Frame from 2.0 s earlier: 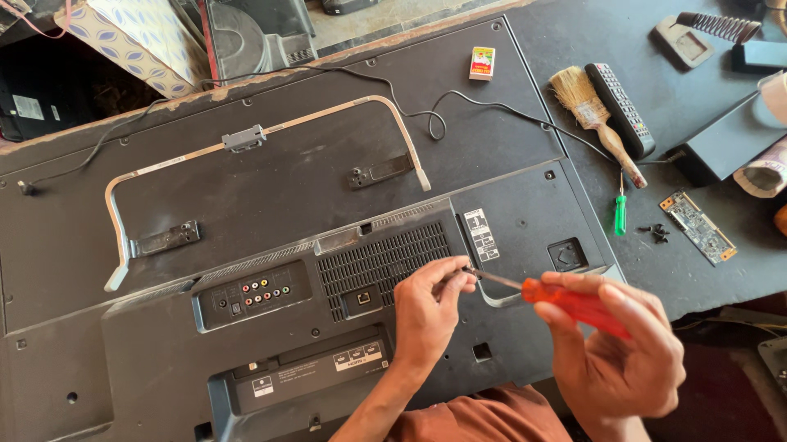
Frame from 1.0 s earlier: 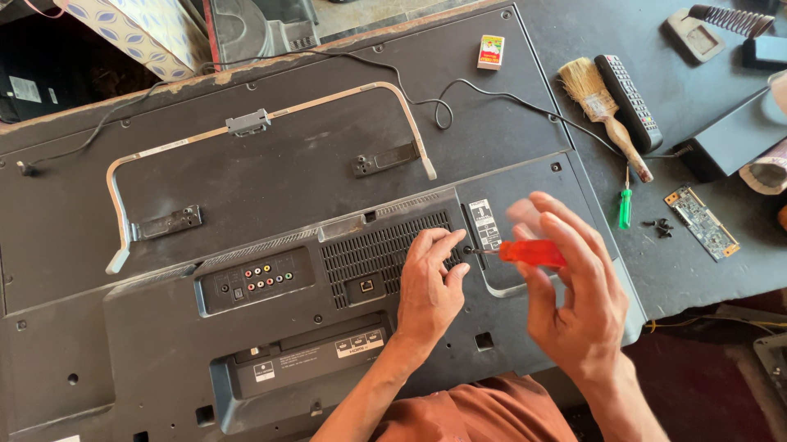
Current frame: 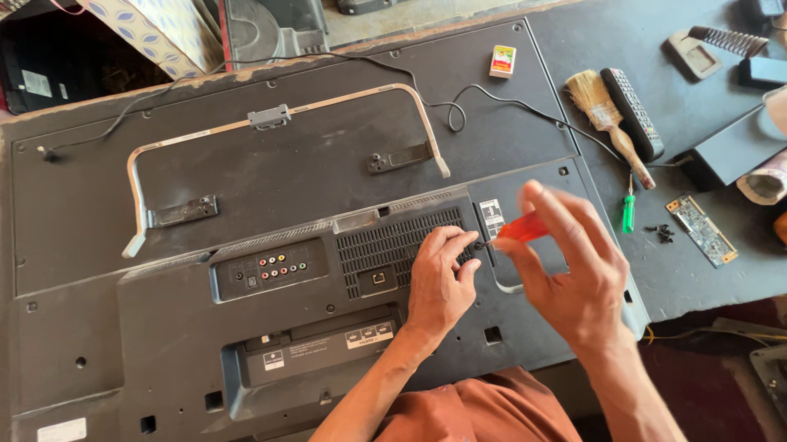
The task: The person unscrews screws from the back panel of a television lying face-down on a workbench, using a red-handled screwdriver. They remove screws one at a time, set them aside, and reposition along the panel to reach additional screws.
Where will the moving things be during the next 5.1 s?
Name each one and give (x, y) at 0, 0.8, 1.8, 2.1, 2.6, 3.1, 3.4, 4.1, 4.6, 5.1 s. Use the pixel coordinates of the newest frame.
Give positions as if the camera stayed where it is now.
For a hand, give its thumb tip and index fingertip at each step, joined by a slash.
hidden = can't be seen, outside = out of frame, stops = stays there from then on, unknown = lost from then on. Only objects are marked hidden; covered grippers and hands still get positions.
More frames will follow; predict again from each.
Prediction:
red-handled screwdriver: (516, 231) (504, 234) (500, 245) (507, 255) (580, 261) outside outside outside outside outside
small black screw: hidden hidden hidden hidden hidden hidden hidden hidden (509, 437) outside
left hand: (475, 264)/(476, 233) (472, 268)/(469, 229) (475, 271)/(476, 239) (485, 269)/(485, 246) (511, 263)/(518, 255) (765, 235)/(774, 231) (769, 229)/(771, 225) (568, 379)/(568, 374) (495, 438)/(498, 429) outside
right hand: (506, 237)/(530, 191) (490, 241)/(512, 190) (492, 245)/(499, 208) (502, 250)/(510, 217) (563, 263)/(597, 228) outside outside outside outside outside

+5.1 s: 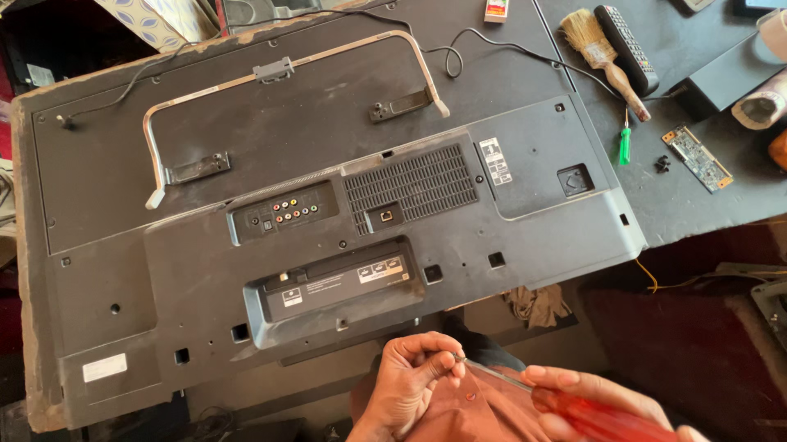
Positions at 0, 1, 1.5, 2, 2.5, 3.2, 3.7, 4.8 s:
red-handled screwdriver: (572, 405) outside (268, 417) (262, 397) (244, 398) (219, 408) (218, 400) (202, 406)
small black screw: (460, 359) (334, 393) (291, 361) (294, 351) (279, 357) (233, 380) (188, 403) (182, 412)
left hand: (450, 357)/(456, 352) (325, 395)/(333, 383) (286, 371)/(283, 354) (282, 378)/(288, 342) (288, 371)/(276, 351) (293, 383)/(273, 352) (291, 383)/(270, 347) (297, 381)/(278, 345)
right hand: (675, 412)/(545, 376) outside/(400, 399) (274, 405)/(278, 421) (268, 389)/(264, 394) (249, 388)/(243, 378) (230, 398)/(210, 388) (233, 398)/(214, 372) (216, 395)/(187, 379)

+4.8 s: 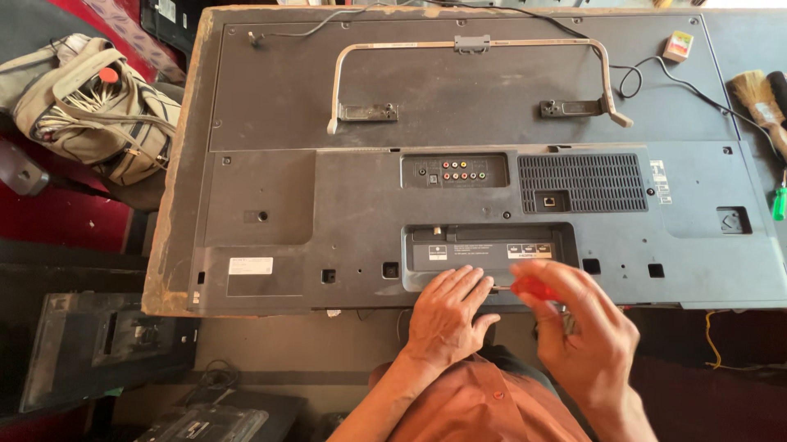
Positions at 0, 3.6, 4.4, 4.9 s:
red-handled screwdriver: (526, 287) hidden (551, 272) (644, 249)
left hand: (494, 318)/(488, 278) (494, 265)/(494, 255) (520, 277)/(518, 239) (482, 266)/(470, 205)
right hand: (525, 285)/(542, 253) (554, 221)/(561, 205) (536, 292)/(551, 266) (623, 248)/(657, 229)

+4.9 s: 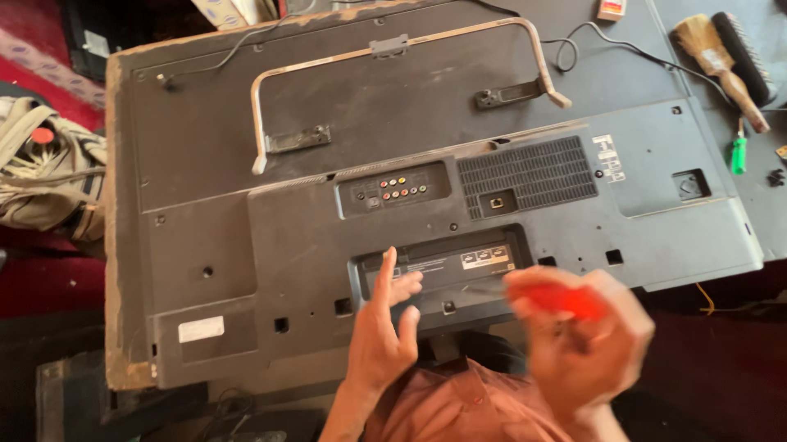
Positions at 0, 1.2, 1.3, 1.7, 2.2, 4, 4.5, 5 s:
red-handled screwdriver: (547, 298) (613, 275) (602, 258) (516, 224) (490, 222) hidden (494, 239) (446, 197)
left hand: (411, 312)/(387, 250) (455, 309)/(445, 303) (458, 282)/(450, 272) (452, 245)/(449, 230) (447, 243)/(446, 231) (437, 234)/(438, 230) (428, 225)/(429, 205) (444, 213)/(459, 181)
right hand: (530, 294)/(555, 279) (594, 268)/(687, 255) (585, 253)/(681, 230) (500, 227)/(555, 189) (479, 224)/(522, 186) unknown

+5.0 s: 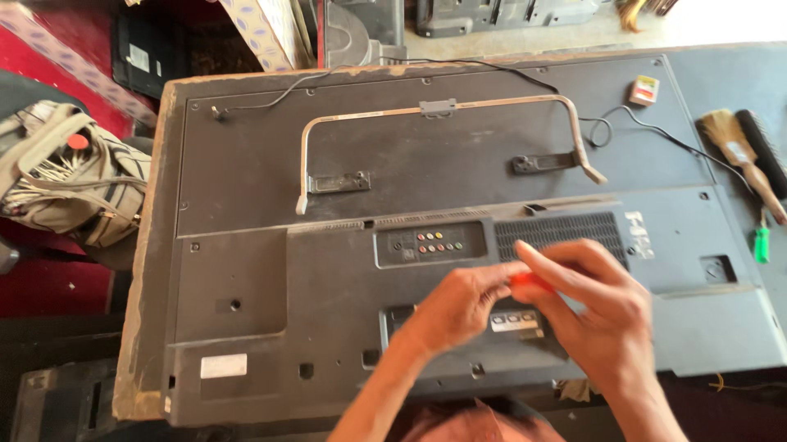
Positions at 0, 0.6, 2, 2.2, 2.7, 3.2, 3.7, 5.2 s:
red-handled screwdriver: (521, 285) (579, 318) (550, 315) (547, 310) (548, 316) (555, 329) (551, 349) (506, 268)
left hand: (505, 291)/(524, 263) (523, 296)/(534, 292) (514, 299)/(526, 290) (517, 305)/(517, 295) (509, 323)/(511, 301) (493, 319)/(494, 308) (495, 311)/(492, 303) (364, 202)/(369, 197)
right hand: (524, 287)/(524, 240) (576, 311)/(566, 271) (547, 309)/(547, 262) (537, 310)/(544, 260) (544, 316)/(556, 267) (551, 329)/(571, 283) (561, 344)/(567, 317) (520, 273)/(531, 242)

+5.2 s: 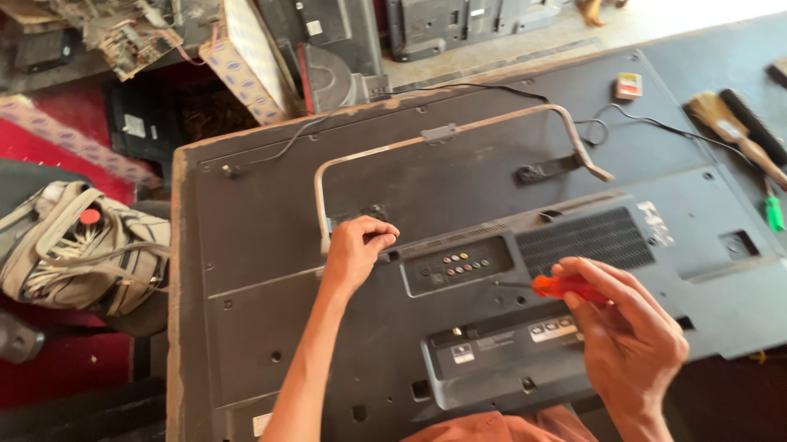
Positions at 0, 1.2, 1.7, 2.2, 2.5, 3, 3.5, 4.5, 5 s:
red-handled screwdriver: (556, 289) (389, 215) (379, 214) (365, 213) (362, 217) (363, 217) (360, 219) (359, 225) (355, 217)
small black screw: hidden (378, 232) (378, 233) (379, 241) (378, 242) (375, 241) (331, 224) stops
left hand: (394, 240)/(398, 234) (371, 232)/(380, 228) (370, 234)/(380, 229) (370, 238)/(380, 235) (365, 240)/(378, 238) (364, 239)/(378, 234) (363, 239)/(377, 234) (363, 238)/(376, 234) (348, 251)/(344, 221)
right hand: (570, 291)/(577, 261) (400, 220)/(411, 199) (388, 217)/(397, 197) (377, 212)/(367, 194) (374, 215)/(365, 196) (375, 215)/(366, 196) (372, 217)/(363, 198) (364, 229)/(357, 205) (364, 225)/(354, 185)

